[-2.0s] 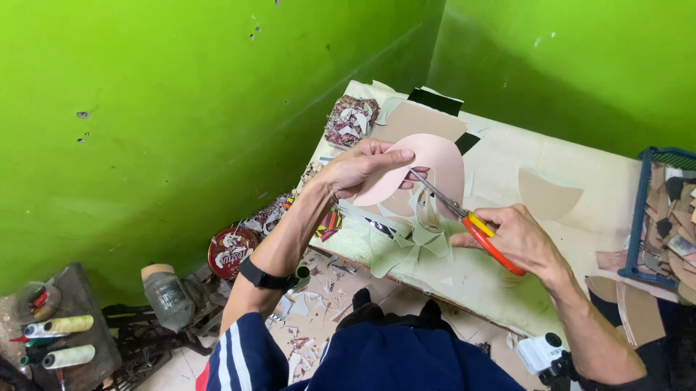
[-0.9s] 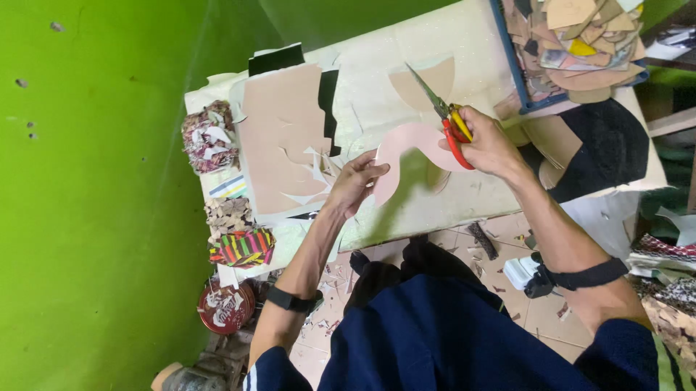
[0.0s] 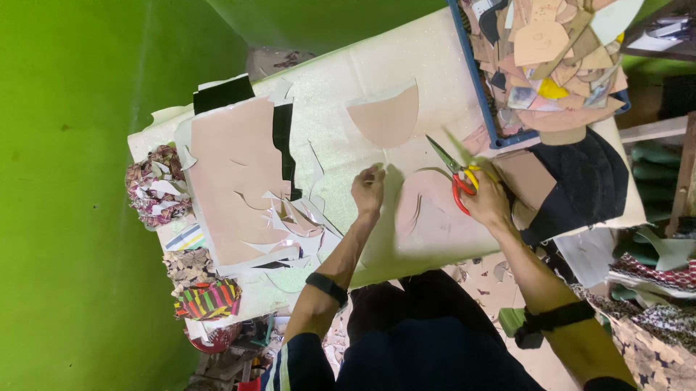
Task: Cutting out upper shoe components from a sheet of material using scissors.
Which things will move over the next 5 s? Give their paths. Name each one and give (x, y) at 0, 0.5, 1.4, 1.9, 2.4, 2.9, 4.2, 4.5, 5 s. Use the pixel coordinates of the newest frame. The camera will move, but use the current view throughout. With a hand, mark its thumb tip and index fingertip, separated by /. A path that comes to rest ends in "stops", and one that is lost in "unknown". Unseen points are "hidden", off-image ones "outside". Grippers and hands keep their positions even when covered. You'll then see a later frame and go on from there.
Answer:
scissors with red and yellow handles: (458, 174) (499, 173) (405, 144) (316, 230) (229, 277) (237, 367) (237, 381) (244, 365) (243, 380)
pink rounded shoe material piece: (385, 117) (387, 104) (339, 286) outside outside outside outside outside outside
left hand: (382, 171)/(378, 167) (386, 132)/(352, 121) (335, 198)/(328, 165) (245, 310)/(211, 259) outside/(121, 346) outside/(31, 379) outside/(50, 381) outside/(76, 367) outside/(66, 375)
right hand: (460, 191)/(470, 177) (494, 188)/(508, 178) (378, 185)/(405, 164) (294, 273)/(317, 253) (225, 306)/(229, 283) outside/(257, 362) outside/(272, 378) outside/(277, 363) outside/(287, 375)

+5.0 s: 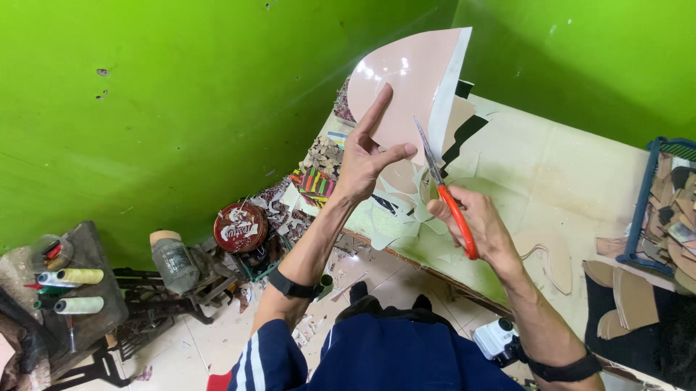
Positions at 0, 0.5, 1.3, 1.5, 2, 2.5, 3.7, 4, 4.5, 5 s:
scissors with red and yellow handles: (442, 187) (437, 183) (447, 191) (446, 196) (439, 193) (439, 195) (436, 200) (440, 196) stops
pink rounded shoe material piece: (408, 87) (418, 101) (429, 112) (430, 117) (433, 134) (426, 137) (426, 144) (424, 132) (426, 120) (430, 134)
left hand: (414, 153)/(390, 88) (418, 156)/(397, 92) (413, 169)/(406, 98) (402, 154)/(395, 96) (405, 166)/(403, 108) (393, 151)/(399, 112) (390, 161)/(397, 123) (393, 155)/(394, 119) (407, 152)/(400, 115) (401, 164)/(407, 120)
right hand: (430, 204)/(444, 219) (427, 203)/(434, 207) (436, 212)/(450, 222) (436, 217)/(450, 227) (433, 210)/(445, 225) (434, 213)/(450, 230) (432, 225)/(437, 231) (430, 221)/(434, 227) (436, 218)/(444, 228) (431, 220)/(442, 231)

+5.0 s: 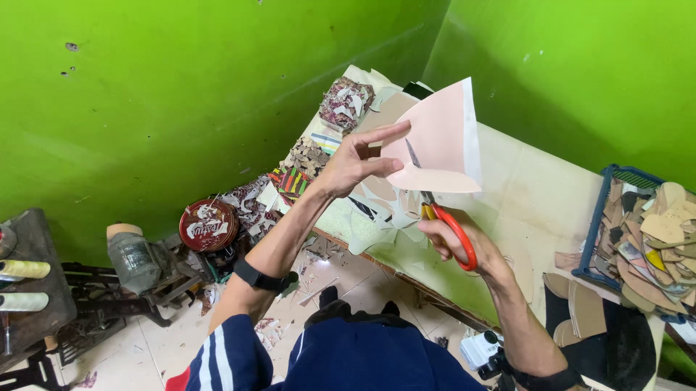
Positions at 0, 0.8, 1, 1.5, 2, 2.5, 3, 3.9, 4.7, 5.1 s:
scissors with red and yellow handles: (430, 201) (432, 199) (432, 203) (434, 203) (434, 196) (436, 189) (435, 187) (436, 197) (442, 203) (448, 193)
pink rounded shoe material piece: (428, 141) (418, 137) (418, 141) (425, 143) (424, 140) (416, 134) (416, 139) (417, 158) (417, 182) (416, 190)
left hand: (399, 168)/(407, 126) (394, 154)/(392, 111) (390, 166)/(407, 119) (393, 163)/(407, 126) (398, 158)/(407, 118) (406, 156)/(401, 115) (411, 153)/(399, 114) (410, 155)/(398, 118) (418, 162)/(411, 126) (417, 163)/(414, 129)
right hand: (423, 225)/(431, 236) (428, 226)/(445, 236) (428, 229)/(442, 239) (427, 224)/(432, 230) (430, 221)/(432, 228) (432, 217)/(434, 224) (426, 212)/(436, 223) (422, 210)/(434, 217) (445, 209)/(429, 196) (469, 212)/(450, 196)

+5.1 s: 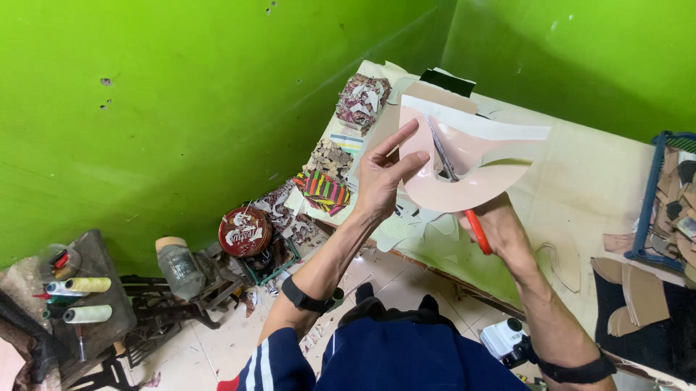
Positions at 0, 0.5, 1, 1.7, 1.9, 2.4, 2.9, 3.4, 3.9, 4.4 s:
scissors with red and yellow handles: (458, 187) (465, 187) (461, 200) (463, 204) (462, 204) (501, 167) (541, 146) (439, 205) (435, 210) (430, 204)
pink rounded shoe material piece: (424, 187) (419, 200) (420, 203) (409, 211) (404, 213) (398, 239) (411, 167) (385, 131) stops
left hand: (423, 159)/(417, 124) (420, 164)/(416, 130) (430, 185)/(431, 149) (423, 187)/(422, 152) (418, 192)/(420, 155) (423, 220)/(444, 162) (408, 180)/(415, 174) (379, 140)/(391, 133) stops
right hand: (480, 206)/(462, 190) (476, 217)/(471, 209) (447, 210)/(455, 216) (483, 222)/(475, 206) (501, 217)/(480, 203) (456, 193)/(464, 186) (495, 158)/(506, 161) (430, 226)/(435, 225) (433, 229)/(432, 238) (417, 221)/(428, 234)

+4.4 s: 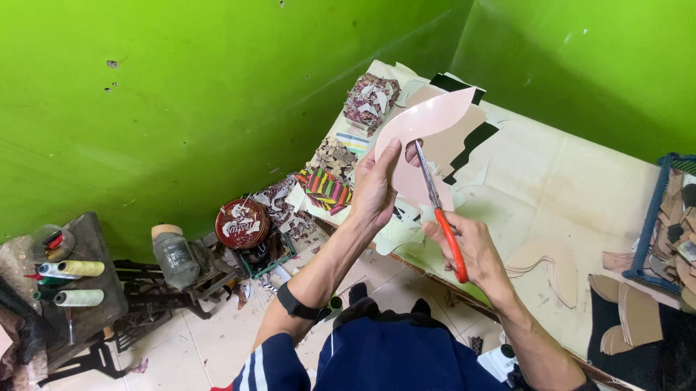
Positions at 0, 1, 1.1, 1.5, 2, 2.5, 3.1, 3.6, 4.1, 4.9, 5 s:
pink rounded shoe material piece: (396, 133) (388, 141) (386, 142) (383, 143) (388, 141) (389, 139) (394, 136) (394, 137) (397, 139) (400, 132) (395, 131)
left hand: (393, 143)/(404, 133) (393, 154)/(395, 139) (398, 152)/(392, 138) (386, 150)/(379, 128) (383, 150)/(394, 141) (386, 149)/(398, 138) (392, 150)/(403, 140) (393, 149)/(407, 142) (398, 148)/(412, 141) (388, 147)/(398, 146) (384, 144)/(400, 138)

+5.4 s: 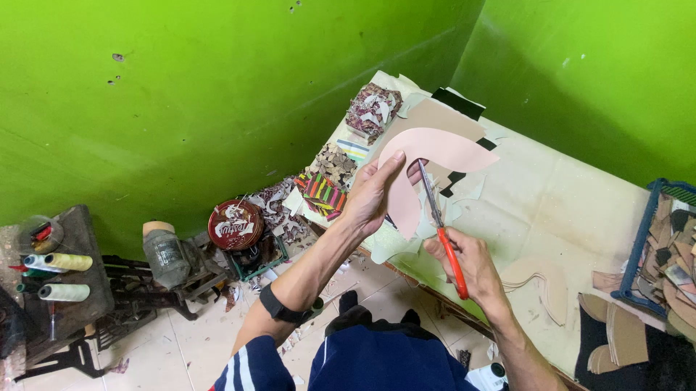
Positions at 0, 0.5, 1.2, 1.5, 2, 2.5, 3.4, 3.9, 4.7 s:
scissors with red and yellow handles: (440, 227) (440, 227) (448, 224) (451, 228) (457, 227) (460, 230) stops
pink rounded shoe material piece: (408, 143) (409, 146) (417, 145) (420, 149) (425, 152) (431, 154) stops
left hand: (398, 155)/(413, 153) (400, 159)/(412, 156) (407, 156)/(419, 156) (411, 159)/(424, 158) (414, 158)/(428, 159) (421, 161)/(432, 166) (413, 162)/(430, 167) (415, 164)/(429, 169) (414, 172)/(429, 175)
right hand: (426, 242)/(437, 254) (428, 239)/(437, 256) (432, 239)/(442, 249) (435, 242)/(455, 252) (441, 244)/(461, 251) (445, 248)/(463, 253) (443, 245)/(459, 260) (443, 248)/(463, 257) (444, 250)/(457, 257)

